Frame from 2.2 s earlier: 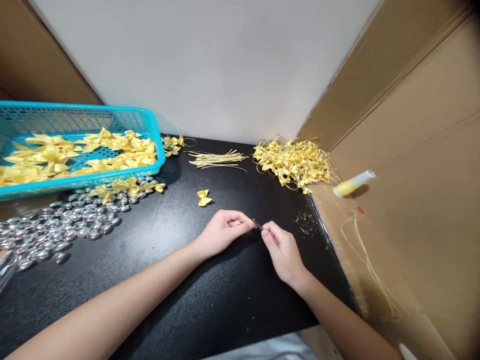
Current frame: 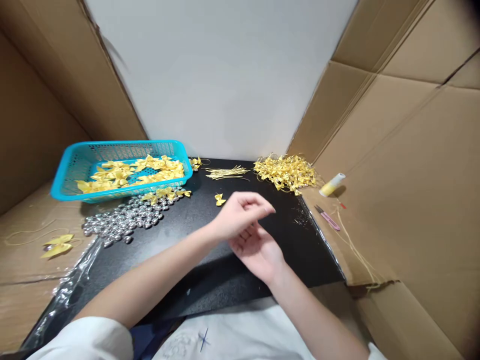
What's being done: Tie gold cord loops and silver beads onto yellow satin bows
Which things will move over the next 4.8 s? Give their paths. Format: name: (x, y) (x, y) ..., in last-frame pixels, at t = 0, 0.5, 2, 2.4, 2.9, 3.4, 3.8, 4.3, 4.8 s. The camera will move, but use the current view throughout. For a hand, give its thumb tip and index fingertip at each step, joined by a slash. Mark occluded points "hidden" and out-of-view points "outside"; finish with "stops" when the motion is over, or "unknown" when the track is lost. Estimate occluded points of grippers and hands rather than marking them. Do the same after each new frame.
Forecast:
yellow satin bow: (220, 200) (220, 200) (220, 200) (220, 200) (233, 204) (247, 210) (247, 207) (247, 209) (247, 211)
gold cord with needle: hidden hidden (252, 210) (251, 214) (250, 215) (250, 222) (250, 218) stops
left hand: (272, 210)/(270, 215) (290, 289)/(290, 298) (250, 196)/(249, 200) (223, 195)/(221, 193) (236, 202)/(231, 203) (248, 206)/(245, 208) (246, 205)/(243, 206) (246, 206)/(239, 208) (246, 210)/(243, 206)
right hand: (250, 219)/(239, 224) (267, 225)/(266, 230) (253, 204)/(251, 204) (255, 204)/(255, 204) (252, 208)/(251, 210) (251, 211)/(250, 215) (252, 209)/(250, 211) stops

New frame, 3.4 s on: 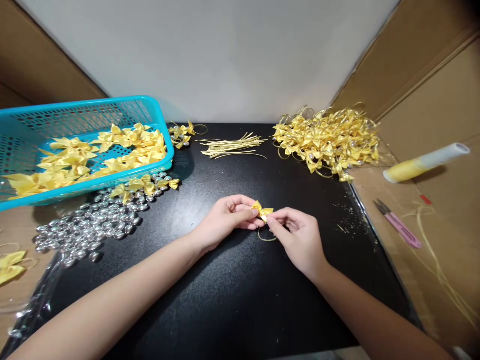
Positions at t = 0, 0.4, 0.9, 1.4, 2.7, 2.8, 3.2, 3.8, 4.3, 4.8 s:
gold cord with needle: (265, 237) (265, 232) (264, 231) (264, 232) (262, 232) (259, 233) stops
left hand: (263, 213)/(258, 211) (258, 210)/(255, 209) (259, 215)/(248, 214) (259, 221)/(254, 211) (258, 224)/(262, 205) (257, 224)/(261, 203) (255, 218)/(259, 206) (254, 221)/(259, 206) (256, 223)/(260, 208) (257, 227)/(261, 213)

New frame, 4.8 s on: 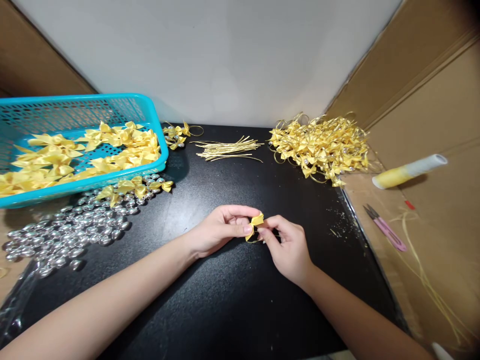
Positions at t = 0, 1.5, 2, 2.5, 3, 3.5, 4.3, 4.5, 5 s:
yellow satin bow: (254, 224) (256, 222) (258, 228) (260, 227) (260, 226) (260, 223) (246, 212) stops
gold cord with needle: (253, 241) (253, 239) (251, 243) (252, 243) (274, 223) (303, 209) (266, 220) stops
left hand: (253, 232)/(258, 218) (255, 231)/(259, 217) (259, 234)/(264, 216) (260, 235)/(266, 220) (261, 237)/(268, 220) (263, 234)/(268, 218) (156, 207)/(158, 198) (171, 209)/(173, 199) (207, 223)/(210, 218)
right hand: (261, 227)/(259, 236) (265, 227)/(263, 225) (262, 224)/(256, 223) (263, 227)/(261, 224) (284, 218)/(283, 223) (362, 190)/(364, 195) (289, 217)/(291, 216) (290, 216)/(292, 215) (286, 221)/(287, 223)

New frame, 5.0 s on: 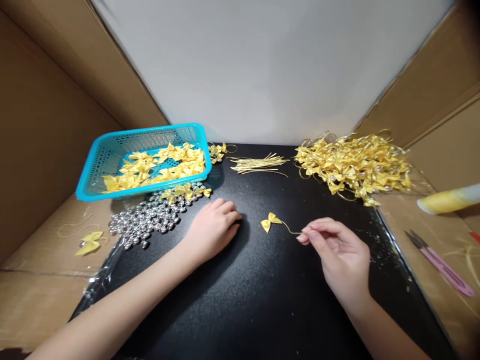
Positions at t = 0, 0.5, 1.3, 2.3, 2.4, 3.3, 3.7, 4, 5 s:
gold cord with needle: (290, 230) (283, 234) (282, 232) (283, 232) (283, 232) (269, 245) (281, 260) (284, 268) (276, 250)
left hand: (236, 226)/(239, 223) (176, 227)/(176, 223) (269, 233)/(267, 234) (272, 245)/(268, 233) (274, 247)/(271, 235) (263, 245)/(264, 251) (274, 285)/(275, 289) (285, 304)/(288, 311) (267, 245)/(270, 235)
right hand: (308, 231)/(309, 233) (295, 237)/(296, 238) (273, 249)/(273, 250) (275, 249)/(276, 250) (275, 248)/(276, 249) (271, 246)/(269, 242) (273, 229)/(269, 225) (274, 230)/(271, 221) (280, 246)/(277, 258)

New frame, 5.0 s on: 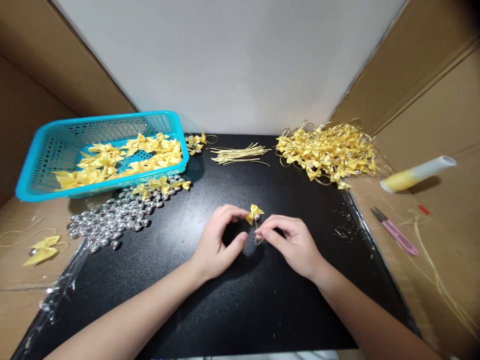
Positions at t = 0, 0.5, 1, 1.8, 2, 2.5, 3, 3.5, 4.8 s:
gold cord with needle: (257, 235) (265, 226) (265, 228) (264, 228) (263, 228) (262, 229) (260, 228) (257, 228) hidden
silver bead: (257, 217) (259, 226) (260, 227) (259, 227) (259, 226) (259, 227) (259, 227) (259, 226) (252, 226)
left hand: (249, 231)/(252, 221) (253, 224)/(253, 224) (256, 225)/(254, 225) (256, 225)/(252, 229) (255, 225)/(251, 229) (255, 225)/(251, 230) (253, 226)/(252, 229) (251, 229)/(251, 230) (245, 213)/(249, 215)
right hand: (262, 230)/(259, 242) (272, 224)/(276, 240) (268, 230)/(272, 245) (266, 230)/(271, 246) (267, 230)/(271, 246) (266, 232)/(271, 246) (264, 232)/(267, 247) (262, 229)/(264, 245) (253, 204)/(251, 207)

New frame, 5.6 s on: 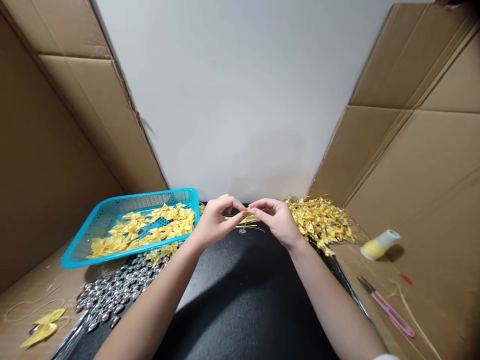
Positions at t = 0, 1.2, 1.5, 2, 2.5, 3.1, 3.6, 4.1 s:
yellow satin bow: (248, 211) (267, 236) (262, 234) (263, 234) (263, 236) hidden hidden (272, 301)
gold cord with needle: hidden (280, 213) (275, 212) (278, 217) (280, 218) (253, 249) (256, 256) (256, 255)
silver bead: (242, 230) (265, 242) (261, 240) (260, 235) (258, 238) hidden hidden hidden
left hand: (247, 213)/(244, 216) (265, 237)/(263, 237) (261, 234)/(260, 231) (262, 232)/(259, 232) (266, 242)/(267, 227) (261, 285)/(261, 291) (261, 300)/(261, 301) (261, 303)/(261, 306)
right hand: (249, 208)/(248, 209) (296, 184)/(299, 188) (290, 188)/(294, 192) (293, 192)/(296, 193) (291, 193)/(295, 195) (250, 231)/(252, 231) (250, 237)/(249, 237) (250, 236)/(258, 241)

